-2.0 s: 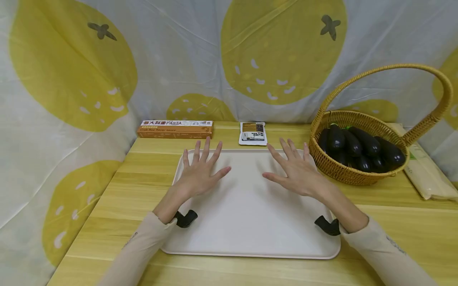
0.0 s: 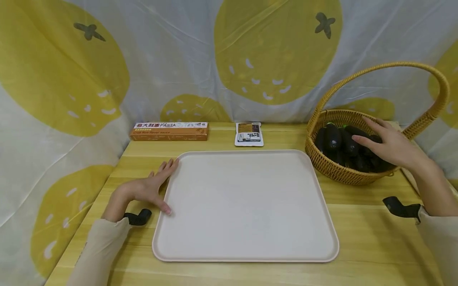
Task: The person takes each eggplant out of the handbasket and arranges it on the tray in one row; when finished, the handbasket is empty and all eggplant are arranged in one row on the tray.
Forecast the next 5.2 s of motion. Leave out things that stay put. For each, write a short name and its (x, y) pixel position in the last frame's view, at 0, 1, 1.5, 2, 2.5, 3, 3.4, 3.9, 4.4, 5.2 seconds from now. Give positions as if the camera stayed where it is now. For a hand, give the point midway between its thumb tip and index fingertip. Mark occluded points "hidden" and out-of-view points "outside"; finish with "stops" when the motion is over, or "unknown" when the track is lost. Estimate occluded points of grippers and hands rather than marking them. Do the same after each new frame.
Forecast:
dark purple eggplant: (359, 136) (359, 135) (359, 136) (356, 131) (356, 132) (361, 141) (341, 162) (256, 168) (213, 168) (200, 171)
right hand: (357, 125) (358, 133) (356, 134) (355, 129) (355, 130) (362, 135) (340, 157) (252, 167) (205, 168) (190, 172)

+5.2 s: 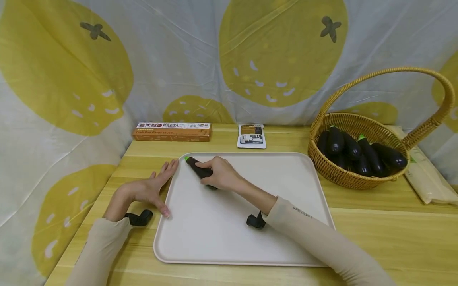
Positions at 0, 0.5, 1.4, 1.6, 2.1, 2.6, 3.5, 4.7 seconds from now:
dark purple eggplant: (203, 172) (202, 176) (190, 179) (190, 179) (187, 180) (179, 182) stops
right hand: (193, 173) (193, 173) (182, 176) (181, 176) (178, 177) (197, 168) (343, 130) (342, 140)

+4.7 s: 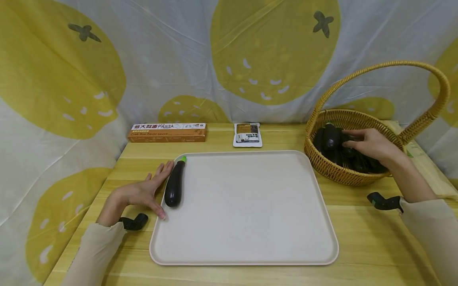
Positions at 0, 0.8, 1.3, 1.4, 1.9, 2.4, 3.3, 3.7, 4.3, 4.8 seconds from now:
dark purple eggplant: (347, 142) (349, 140) (347, 152) (344, 156) (265, 165) (207, 179) (192, 183) stops
right hand: (338, 137) (349, 134) (351, 149) (348, 153) (263, 164) (201, 178) (187, 183) (193, 175) (290, 137) (340, 127)

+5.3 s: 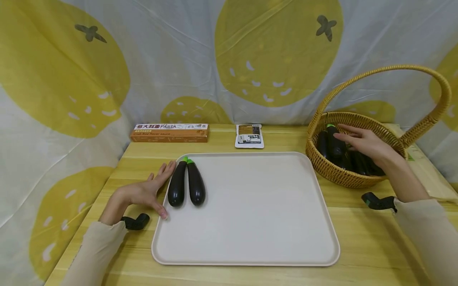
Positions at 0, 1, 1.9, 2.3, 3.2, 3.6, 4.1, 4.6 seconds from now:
dark purple eggplant: (335, 141) (332, 143) (342, 142) (348, 158) (230, 185) (211, 185) stops
right hand: (334, 128) (332, 133) (344, 131) (348, 149) (223, 179) (203, 179) (201, 179) (205, 177)

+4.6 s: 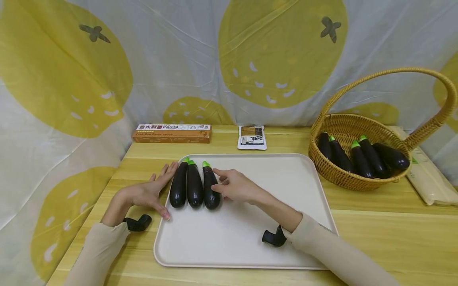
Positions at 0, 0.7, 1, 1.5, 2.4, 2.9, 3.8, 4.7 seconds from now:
dark purple eggplant: (340, 155) (340, 155) (340, 155) (341, 155) (340, 156) (340, 155) (350, 157) (256, 187)
right hand: (208, 178) (298, 149) (327, 144) (333, 145) (331, 149) (332, 148) (342, 143) (244, 175)

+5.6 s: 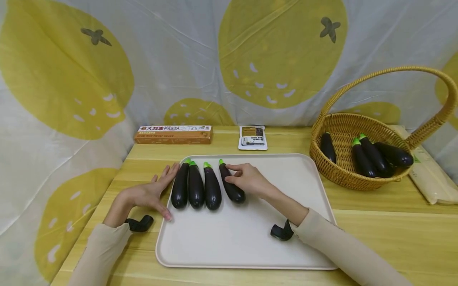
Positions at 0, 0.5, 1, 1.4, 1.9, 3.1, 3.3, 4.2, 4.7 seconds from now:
dark purple eggplant: (231, 183) (232, 183) (229, 185) (232, 187) (229, 188) (247, 180) stops
right hand: (220, 172) (224, 175) (222, 177) (227, 180) (224, 181) (325, 135) (326, 138) (324, 144) (329, 142)

